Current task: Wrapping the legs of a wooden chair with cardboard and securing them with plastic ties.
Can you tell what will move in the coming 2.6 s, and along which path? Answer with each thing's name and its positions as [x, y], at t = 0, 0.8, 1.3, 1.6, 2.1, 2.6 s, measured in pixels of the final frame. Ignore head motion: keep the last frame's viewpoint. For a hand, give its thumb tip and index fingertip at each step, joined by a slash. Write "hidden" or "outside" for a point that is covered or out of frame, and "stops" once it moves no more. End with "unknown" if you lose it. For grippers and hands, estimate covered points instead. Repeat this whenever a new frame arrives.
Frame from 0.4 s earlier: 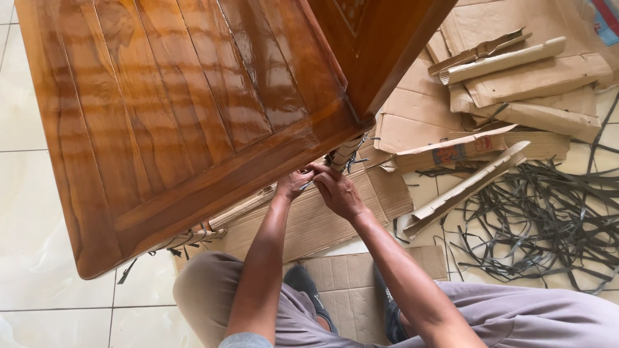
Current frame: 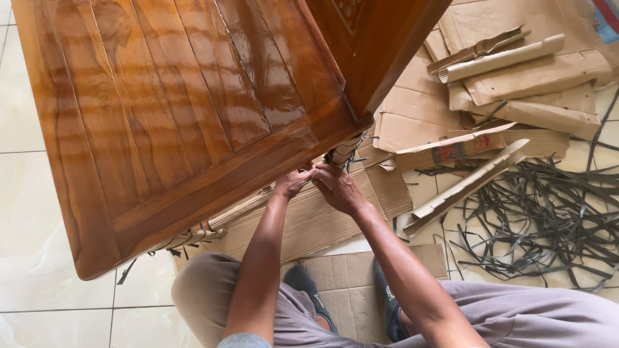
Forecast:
black plastic tie: [309, 171] [315, 171] [311, 171] [316, 169] stops
left hand: [317, 172]/[313, 166] [314, 173]/[308, 171] [315, 171]/[310, 171] [311, 181]/[308, 176] [324, 166]/[320, 165] [303, 164]/[304, 158]
right hand: [313, 180]/[311, 177] [317, 173]/[318, 168] [313, 177]/[314, 173] [313, 173]/[314, 174] [323, 163]/[322, 166] [322, 175]/[325, 176]

